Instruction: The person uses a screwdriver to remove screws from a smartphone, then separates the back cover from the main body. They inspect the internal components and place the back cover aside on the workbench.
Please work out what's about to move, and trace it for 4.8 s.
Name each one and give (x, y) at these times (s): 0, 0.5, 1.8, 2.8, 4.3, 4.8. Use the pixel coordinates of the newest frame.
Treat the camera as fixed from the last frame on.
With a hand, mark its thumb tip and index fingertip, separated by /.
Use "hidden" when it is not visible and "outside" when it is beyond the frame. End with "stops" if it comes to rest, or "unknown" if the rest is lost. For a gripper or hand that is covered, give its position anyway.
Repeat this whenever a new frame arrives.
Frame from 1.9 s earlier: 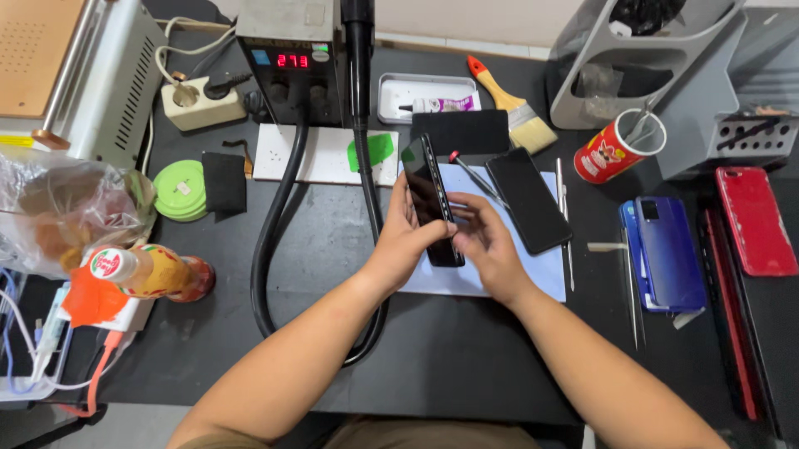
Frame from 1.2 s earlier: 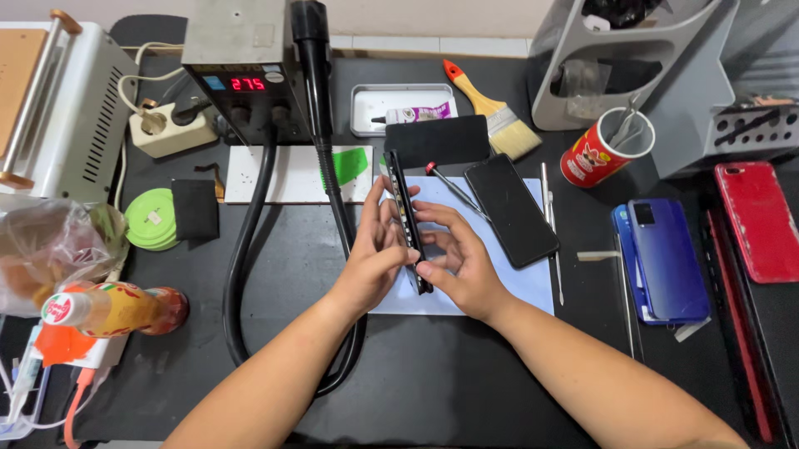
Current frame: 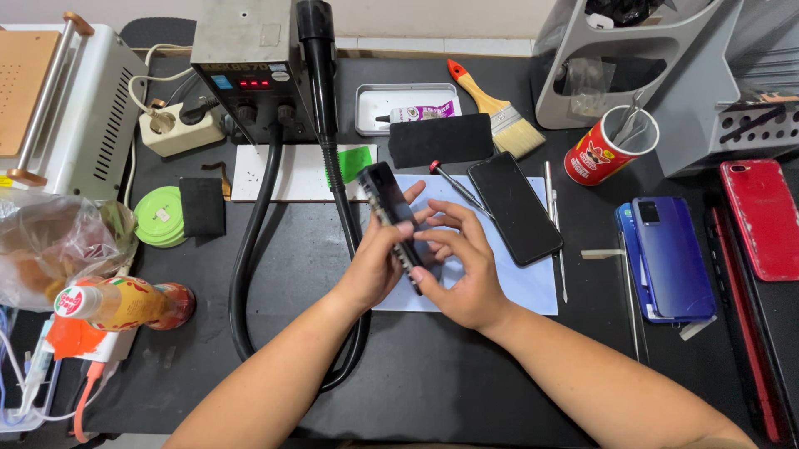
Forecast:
black phone back cover: (403, 222) (406, 221) (425, 213) (429, 213) (433, 209) (418, 220)
left hand: (404, 229)/(408, 181) (345, 194)/(422, 183) (388, 212)/(424, 192) (396, 237)/(421, 190) (359, 203)/(407, 196) (353, 207)/(413, 181)
right hand: (416, 273)/(416, 239) (420, 267)/(423, 232) (447, 278)/(446, 234) (452, 275)/(450, 232) (462, 267)/(458, 226) (430, 280)/(439, 236)

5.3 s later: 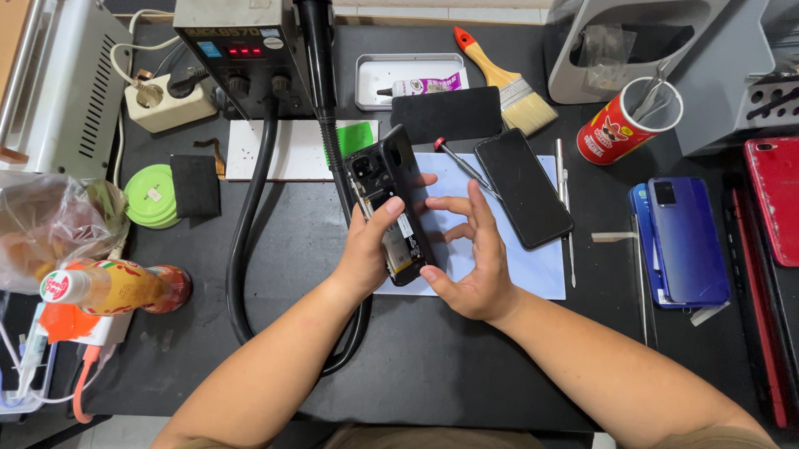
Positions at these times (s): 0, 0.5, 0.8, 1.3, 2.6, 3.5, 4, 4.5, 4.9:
black phone back cover: (409, 197) (409, 198) (408, 197) (408, 197) (456, 115) (427, 110) (417, 113) stops
intact black smartphone: (523, 188) (523, 188) (523, 188) (523, 188) (523, 188) (523, 188) (512, 177) (518, 191) (549, 194)
left hand: (397, 199)/(417, 172) (396, 198)/(416, 172) (394, 197)/(413, 168) (395, 198)/(412, 167) (343, 168)/(410, 166) (349, 167)/(413, 166) stops
right hand: (423, 268)/(462, 191) (422, 264)/(454, 187) (420, 264)/(445, 194) (420, 264)/(450, 190) (489, 95)/(476, 80) (456, 98)/(457, 75) (485, 208)/(516, 153) (499, 218)/(538, 163) (568, 194)/(531, 180)

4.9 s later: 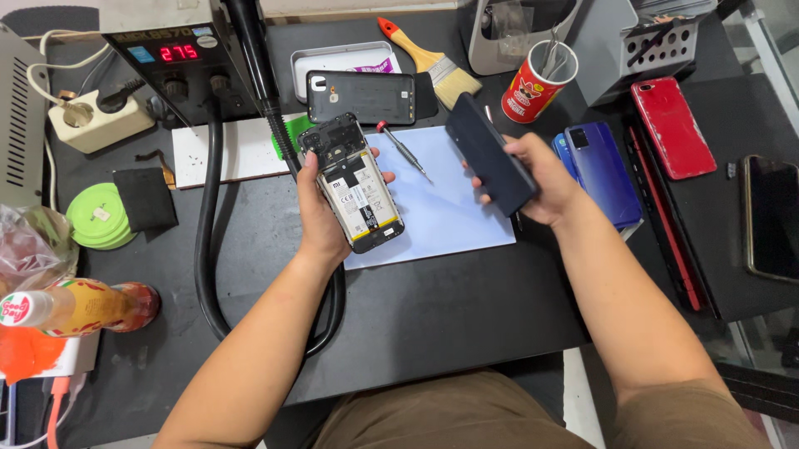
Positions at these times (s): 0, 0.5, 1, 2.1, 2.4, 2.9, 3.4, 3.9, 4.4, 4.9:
smartphone body with exposed battery: (352, 183) (353, 183) (358, 181) (359, 184) (377, 186) (409, 188) (409, 200) (407, 203) stops
intact black smartphone: (491, 155) (562, 151) (684, 120) stops
left hand: (307, 154)/(362, 142) (308, 155)/(362, 143) (311, 154)/(366, 145) (323, 156)/(376, 145) (390, 194)/(378, 152) (384, 193)/(334, 135) (411, 224)/(388, 165) (402, 232)/(396, 179) (401, 235)/(396, 181) (375, 187)/(346, 152)
right hand: (506, 148)/(473, 144) (553, 180)/(568, 137) (664, 140)/(696, 114) (581, 145)/(626, 117) (407, 244)/(426, 161) (430, 224)/(420, 165) (430, 232)/(412, 194) stops

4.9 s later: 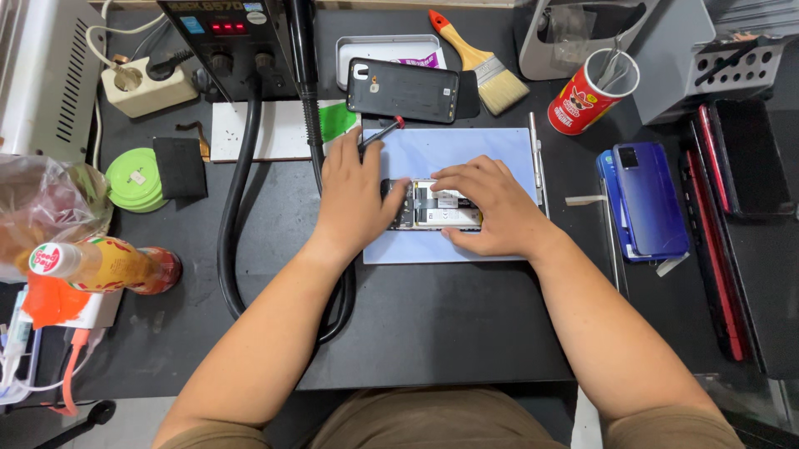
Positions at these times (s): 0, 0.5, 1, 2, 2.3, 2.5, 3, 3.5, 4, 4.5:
red-capped precision screwdriver: (373, 140) (380, 141) (403, 143) (419, 159) (418, 159) (418, 159) (428, 169) (485, 157) (507, 137) (505, 140)
left hand: (403, 181)/(379, 142) (366, 169)/(373, 143) (394, 164)/(397, 138) (407, 175)/(416, 152) (407, 176)/(416, 152) (407, 176)/(416, 150) (416, 185)/(426, 163) (436, 209)/(419, 150) (430, 227)/(430, 188) (426, 222)/(427, 183)
right hand: (450, 234)/(436, 191) (440, 222)/(439, 176) (509, 289)/(507, 257) (488, 220)/(528, 165) (479, 217)/(526, 153) (473, 213)/(529, 144) (450, 208)/(519, 126) (467, 164)/(474, 151) (496, 141)/(544, 107) (489, 144)/(533, 116)

